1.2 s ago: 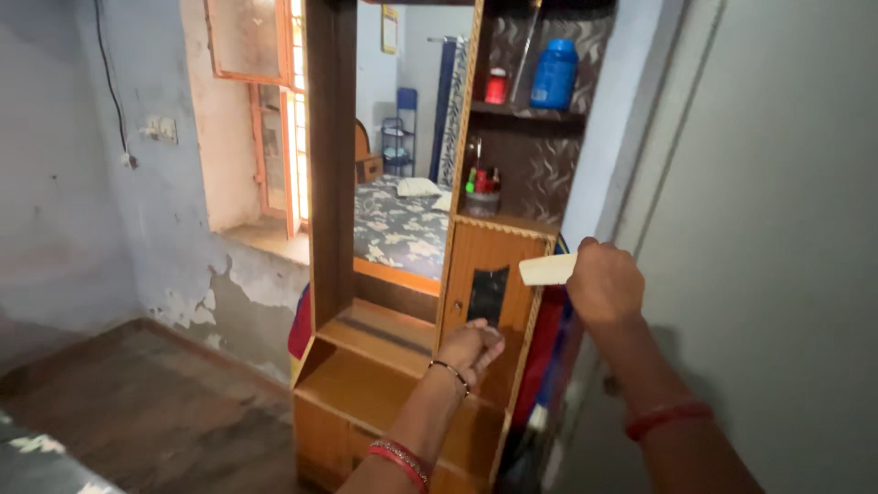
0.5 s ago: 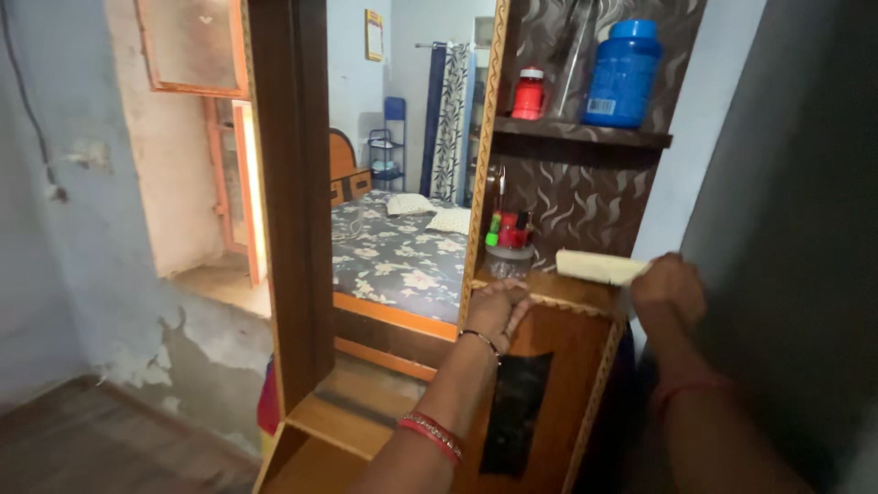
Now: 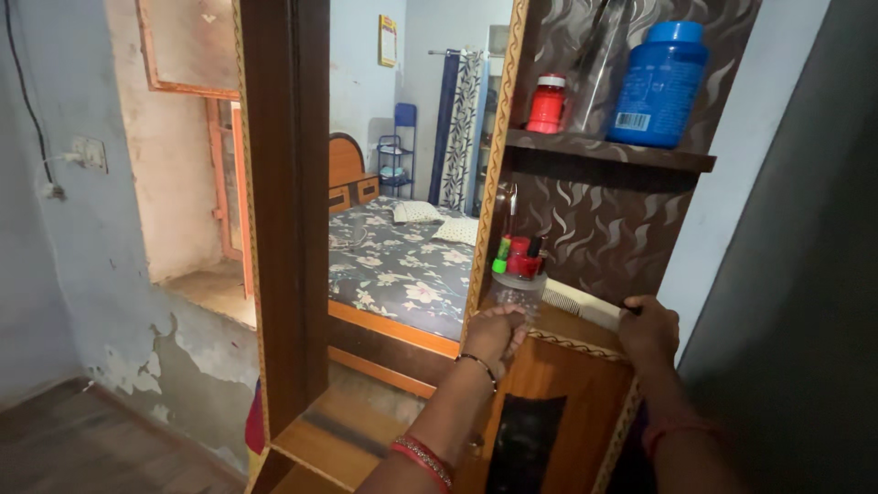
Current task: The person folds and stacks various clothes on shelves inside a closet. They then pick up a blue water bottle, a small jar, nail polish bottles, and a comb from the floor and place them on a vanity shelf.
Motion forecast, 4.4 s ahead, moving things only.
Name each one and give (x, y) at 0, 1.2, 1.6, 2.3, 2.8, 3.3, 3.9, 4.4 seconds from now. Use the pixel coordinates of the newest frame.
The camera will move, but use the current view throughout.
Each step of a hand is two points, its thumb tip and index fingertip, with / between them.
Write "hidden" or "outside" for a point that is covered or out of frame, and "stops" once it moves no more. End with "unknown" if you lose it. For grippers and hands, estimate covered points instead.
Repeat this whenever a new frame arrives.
left hand: (523, 314)/(520, 309) (542, 317)/(534, 309) (550, 313)/(548, 308) (555, 324)/(556, 307) (541, 326)/(550, 317) (571, 344)/(578, 340) (615, 493)/(628, 490) unknown
right hand: (625, 311)/(631, 304) (607, 291)/(606, 287) (572, 314)/(567, 303) (573, 317)/(572, 305) (586, 322)/(592, 300) (607, 348)/(609, 335) outside unknown

